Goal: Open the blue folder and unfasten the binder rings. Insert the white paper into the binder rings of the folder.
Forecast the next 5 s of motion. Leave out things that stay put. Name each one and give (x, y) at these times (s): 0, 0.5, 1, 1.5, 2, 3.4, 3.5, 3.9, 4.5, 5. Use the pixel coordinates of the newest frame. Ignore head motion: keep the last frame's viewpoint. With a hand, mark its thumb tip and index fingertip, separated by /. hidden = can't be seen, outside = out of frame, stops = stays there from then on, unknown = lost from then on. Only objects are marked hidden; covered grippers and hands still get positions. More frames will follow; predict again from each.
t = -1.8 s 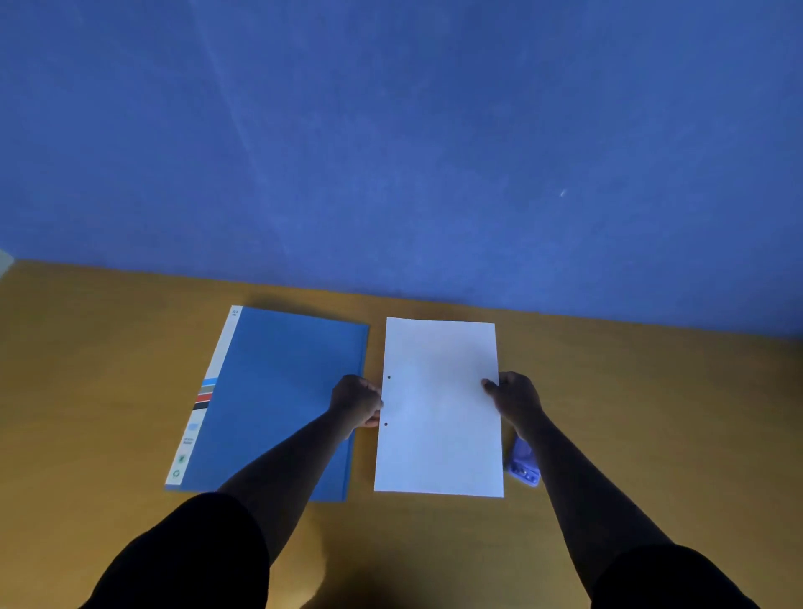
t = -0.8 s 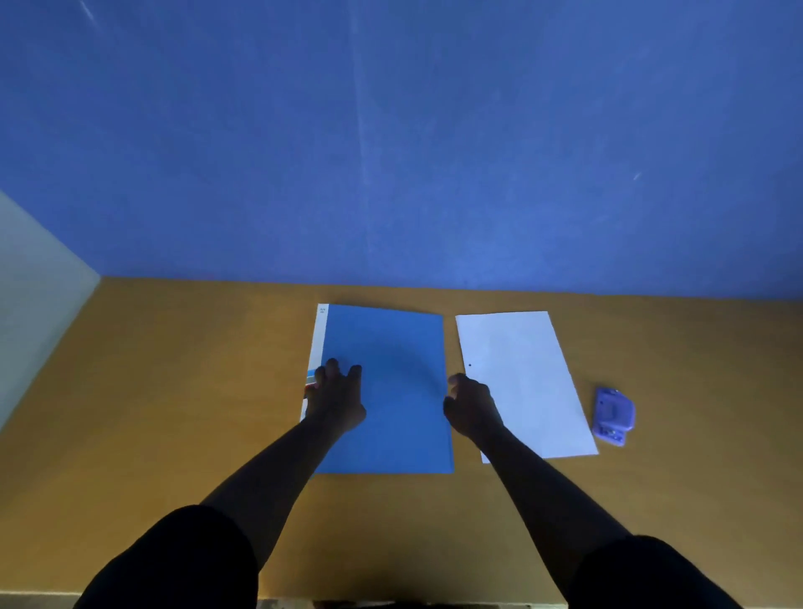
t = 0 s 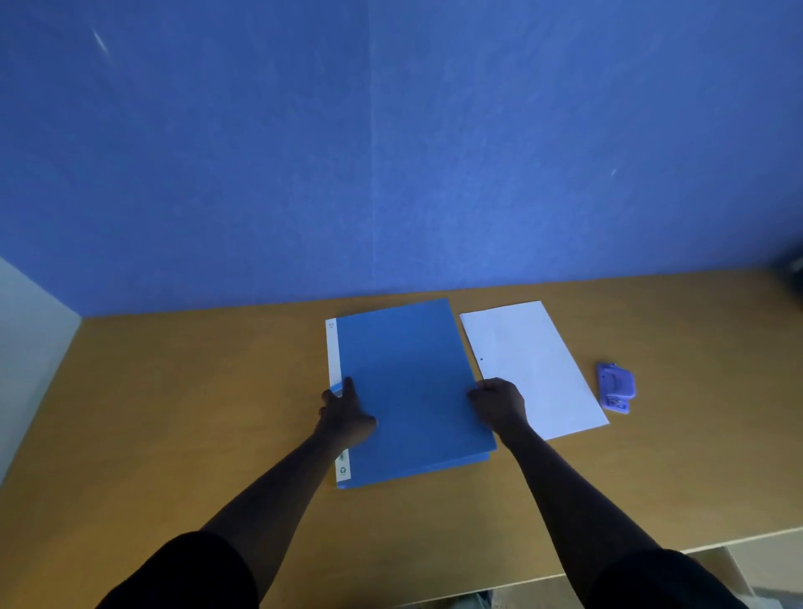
blue ring binder folder: (408, 393) (386, 408) (338, 410) (323, 407) stops
left hand: (375, 418)/(348, 376) (383, 301)/(360, 306) (222, 353)/(186, 320) (206, 409)/(182, 376) (324, 412)/(330, 412) (337, 390)/(347, 388) (360, 378)/(372, 378) (489, 383)/(478, 364) (518, 396)/(503, 382) (518, 397)/(501, 379)
right hand: (472, 391)/(470, 395) (401, 336)/(389, 333) (311, 391)/(300, 372) (351, 408)/(346, 387) (354, 412)/(346, 417) (402, 390)/(392, 388) (431, 380)/(421, 381) (554, 374)/(551, 355) (572, 362)/(582, 362) (574, 361)/(574, 356)

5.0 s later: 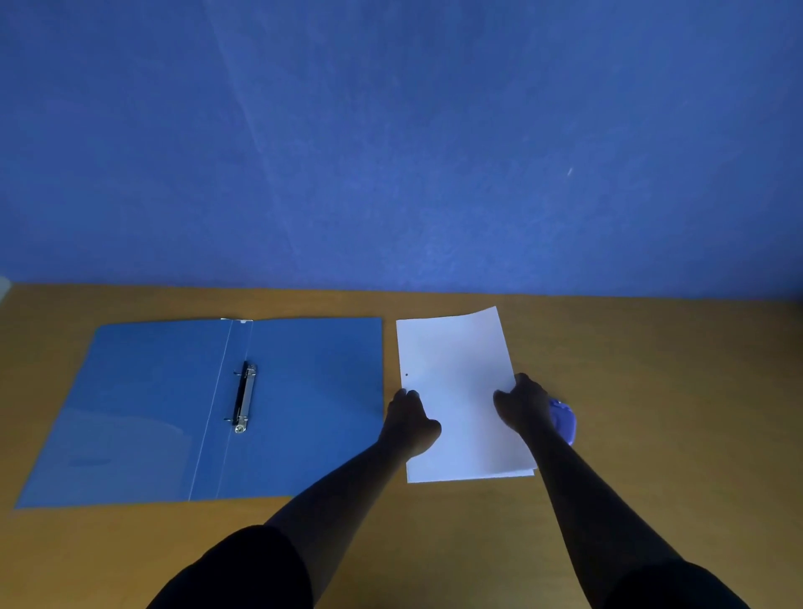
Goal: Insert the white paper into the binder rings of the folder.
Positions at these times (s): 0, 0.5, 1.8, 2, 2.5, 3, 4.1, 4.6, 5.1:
white punched paper stack: (460, 397) (461, 397) (322, 346) (329, 351) (323, 358) (310, 363) (286, 371) (297, 372) (289, 378)
left hand: (422, 429)/(416, 403) (422, 430)/(414, 396) (255, 371)/(258, 362) (256, 370)/(261, 363) (257, 369)/(255, 364) (239, 362)/(239, 372) (224, 379)/(230, 386) (209, 413)/(225, 416) (228, 429)/(222, 433)
right hand: (503, 395)/(509, 387) (500, 391)/(506, 381) (353, 378)/(364, 358) (358, 383)/(371, 366) (350, 385)/(365, 364) (356, 370)/(362, 353) (310, 387)/(320, 364) (321, 385)/(335, 361) (309, 392)/(324, 369)

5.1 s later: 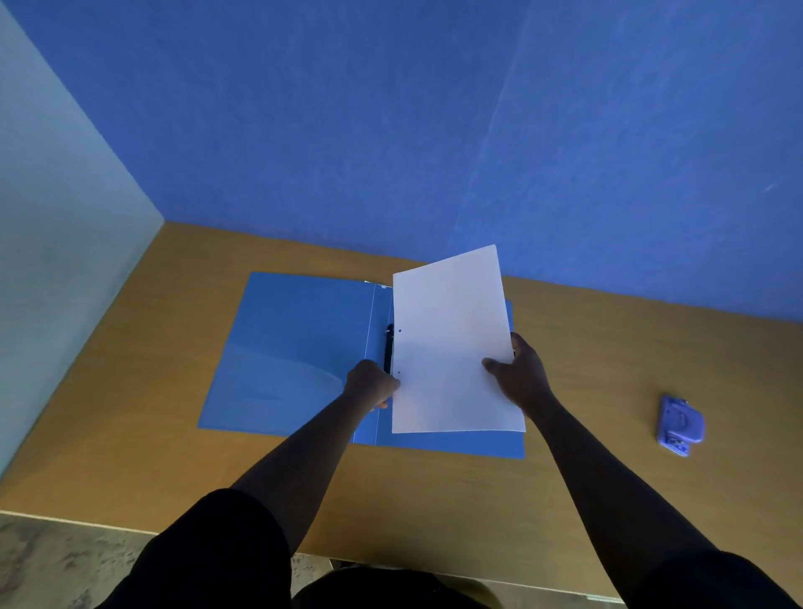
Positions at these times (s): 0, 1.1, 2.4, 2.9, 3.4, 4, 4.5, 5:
white punched paper stack: (453, 345) (457, 352) (456, 354) (457, 358) (453, 358) stops
left hand: (392, 384)/(384, 387) (377, 370)/(383, 377) (405, 335)/(400, 342) (402, 337)/(406, 341) (398, 336)/(396, 343) (399, 334)/(402, 340) (401, 344)/(398, 350) (400, 379)/(397, 377)
right hand: (486, 360)/(494, 341) (491, 362)/(501, 344) (487, 368)/(496, 349) (488, 371)/(496, 353) (483, 367)/(492, 352) (487, 364)/(496, 351) (488, 363)/(500, 349) (483, 373)/(497, 358)

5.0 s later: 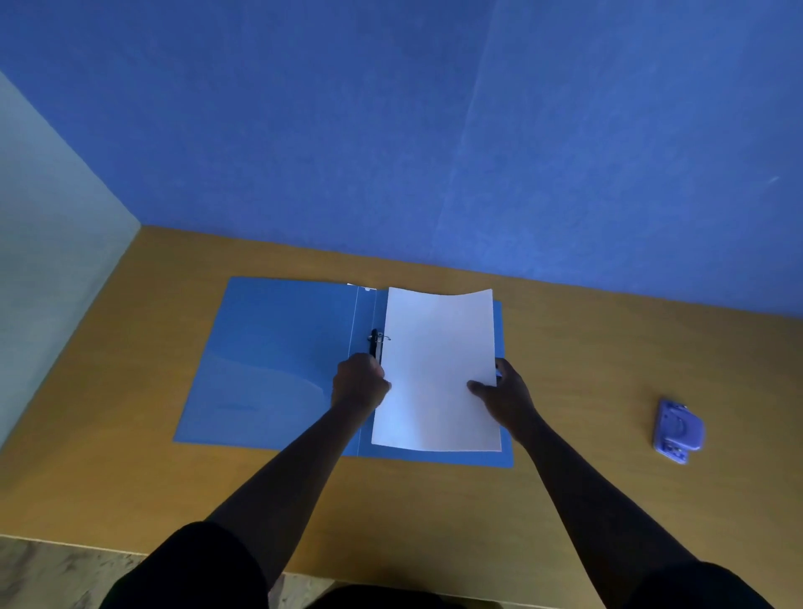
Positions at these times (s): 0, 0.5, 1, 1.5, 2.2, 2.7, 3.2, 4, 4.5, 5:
left hand: (381, 388)/(378, 386) (375, 381)/(388, 376) (376, 380)/(365, 376) (369, 382)/(367, 377) (368, 401)/(366, 398) (350, 390)/(353, 375) (366, 373)/(358, 379) (363, 362)/(361, 363) (353, 373)/(353, 383) (358, 386)/(360, 385)
right hand: (468, 381)/(483, 364) (473, 377)/(486, 360) (472, 376)/(485, 359) (469, 380)/(482, 363) (477, 397)/(490, 377) (444, 407)/(442, 374) (387, 412)/(387, 365) (379, 372)/(378, 362) (389, 370)/(378, 371) (393, 391)/(381, 395)

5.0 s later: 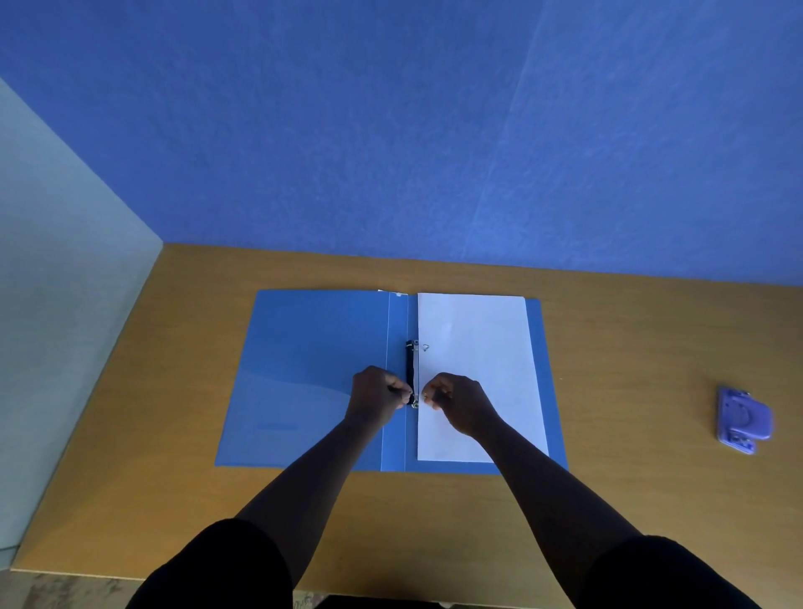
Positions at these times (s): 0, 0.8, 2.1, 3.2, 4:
left hand: (404, 395)/(406, 394) (405, 394)/(416, 398) (419, 386)/(419, 396) (423, 406)/(431, 368) (427, 417)/(427, 394)
right hand: (440, 398)/(429, 402) (442, 398)/(426, 400) (420, 364)/(420, 383) (445, 399)/(440, 372) (539, 403)/(544, 399)

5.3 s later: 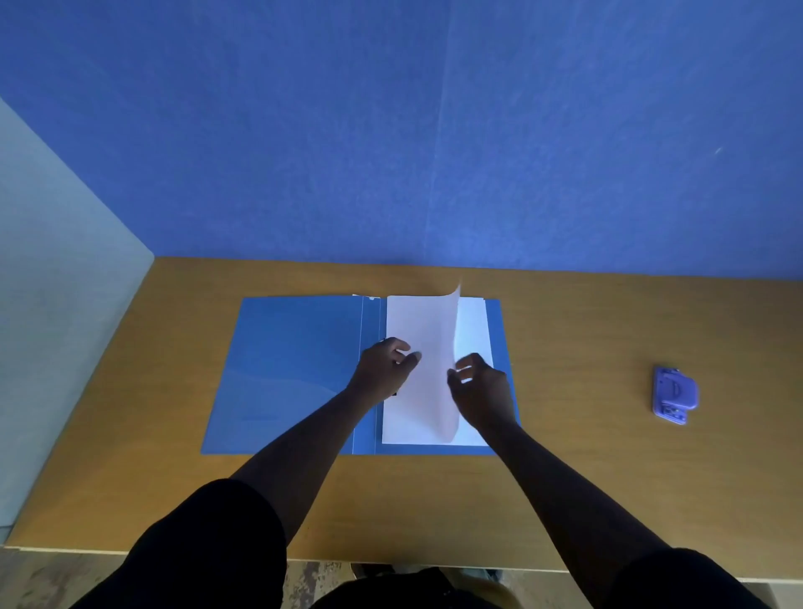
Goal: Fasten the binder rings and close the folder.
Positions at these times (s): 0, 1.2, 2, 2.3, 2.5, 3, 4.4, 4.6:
white punched paper stack: (433, 370) (407, 366) (416, 367) (417, 362) (415, 364) (413, 367) (395, 361) (388, 360)
left hand: (420, 354)/(409, 350) (322, 358)/(323, 358) (347, 361)/(362, 347) (385, 336)/(379, 366) (381, 359)/(373, 365) (357, 360)/(343, 372) (367, 350)/(370, 364) (383, 345)/(365, 371)
right hand: (453, 370)/(460, 367) (474, 402)/(487, 403) (463, 380)/(466, 373) (406, 386)/(401, 385) (387, 391)/(385, 388) (472, 376)/(485, 370) (413, 376)/(416, 369) (392, 375)/(390, 365)

